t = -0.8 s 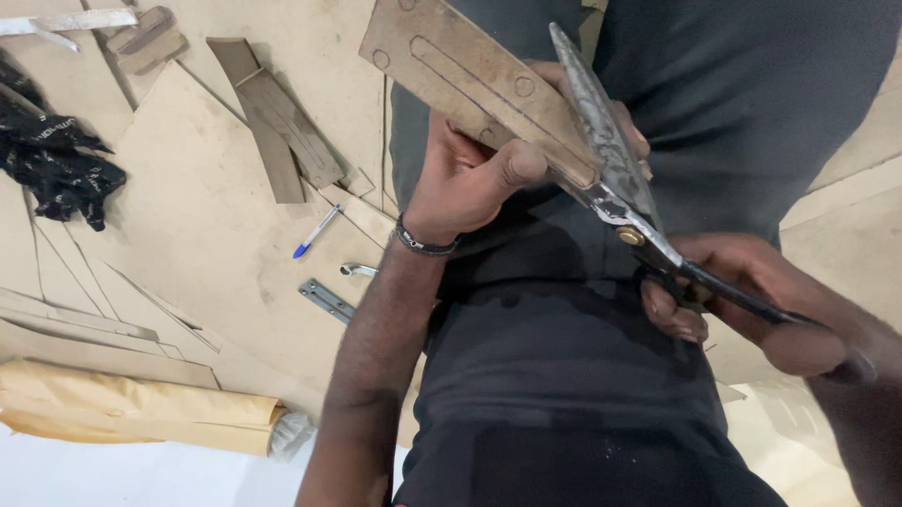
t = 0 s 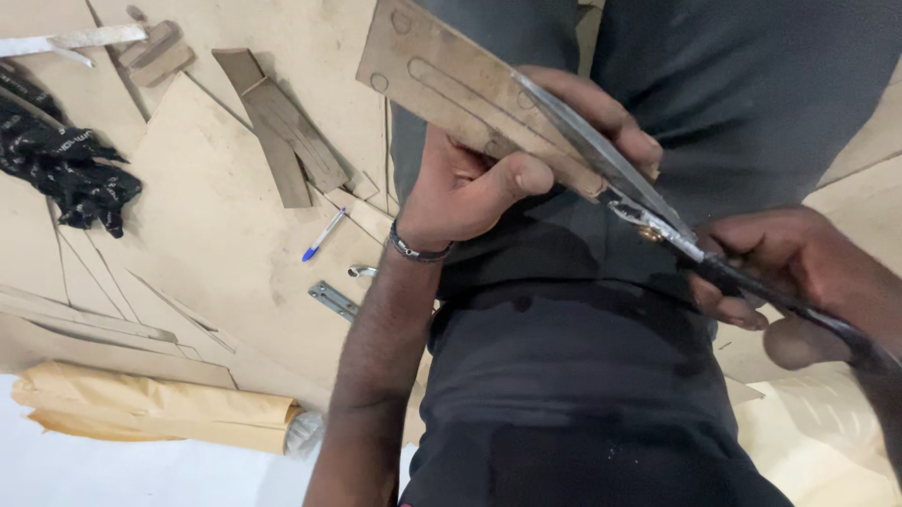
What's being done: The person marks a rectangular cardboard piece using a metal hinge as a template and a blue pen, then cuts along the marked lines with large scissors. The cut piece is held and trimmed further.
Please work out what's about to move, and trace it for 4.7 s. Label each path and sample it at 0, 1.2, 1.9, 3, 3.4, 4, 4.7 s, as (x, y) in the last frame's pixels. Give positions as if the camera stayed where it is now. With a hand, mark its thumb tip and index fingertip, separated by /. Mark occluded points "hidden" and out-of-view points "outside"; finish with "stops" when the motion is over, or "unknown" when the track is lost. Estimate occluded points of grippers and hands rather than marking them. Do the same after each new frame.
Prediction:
marked brown cardboard piece: (476, 99) (483, 117) (495, 110) (504, 119) (507, 128) (512, 132) (555, 92)
large black-handled scissors: (655, 223) (651, 233) (658, 226) (649, 228) (657, 232) (661, 231) (665, 185)
left hand: (542, 176)/(601, 109) (541, 191)/(592, 133) (557, 187)/(601, 126) (553, 191)/(585, 124) (558, 199)/(588, 136) (565, 202)/(594, 134) (530, 123)/(522, 100)
right hand: (755, 353)/(715, 290) (714, 371)/(718, 301) (739, 376)/(712, 294) (712, 375)/(687, 293) (692, 372)/(707, 300) (702, 373)/(703, 289) (681, 329)/(693, 268)

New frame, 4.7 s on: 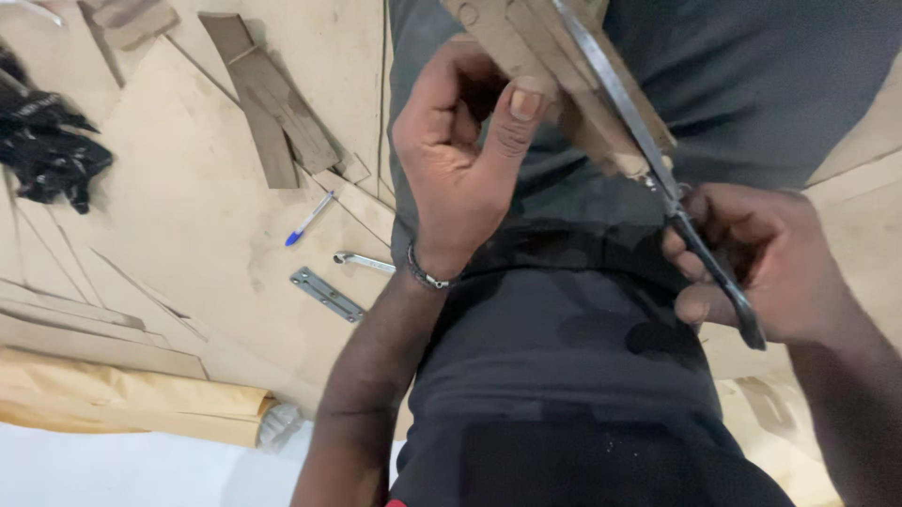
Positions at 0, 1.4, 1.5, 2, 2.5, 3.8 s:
marked brown cardboard piece: (567, 68) (561, 59) (560, 54) (570, 66) (561, 70) (582, 84)
large black-handled scissors: (662, 176) (647, 176) (646, 173) (655, 177) (644, 178) (649, 165)
left hand: (539, 99)/(531, 76) (543, 70)/(554, 78) (539, 63)/(550, 70) (556, 73)/(558, 79) (532, 65)/(542, 85) (560, 68)/(561, 83)
right hand: (674, 318)/(685, 260) (649, 295)/(669, 244) (654, 298)/(666, 241) (659, 304)/(670, 240) (638, 293)/(666, 244) (647, 295)/(657, 227)

